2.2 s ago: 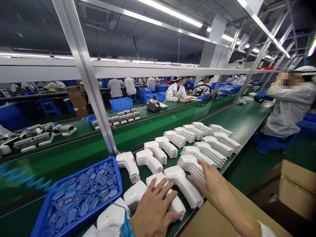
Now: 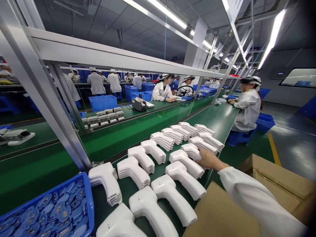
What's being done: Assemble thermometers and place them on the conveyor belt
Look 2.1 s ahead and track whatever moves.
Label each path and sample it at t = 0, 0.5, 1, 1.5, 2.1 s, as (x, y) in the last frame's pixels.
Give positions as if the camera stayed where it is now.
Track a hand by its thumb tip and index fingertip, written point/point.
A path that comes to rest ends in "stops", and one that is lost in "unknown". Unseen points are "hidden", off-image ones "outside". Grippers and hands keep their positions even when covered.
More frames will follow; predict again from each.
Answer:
right hand: (196, 156)/(199, 154) (166, 212)/(165, 191) outside outside outside/(134, 223)

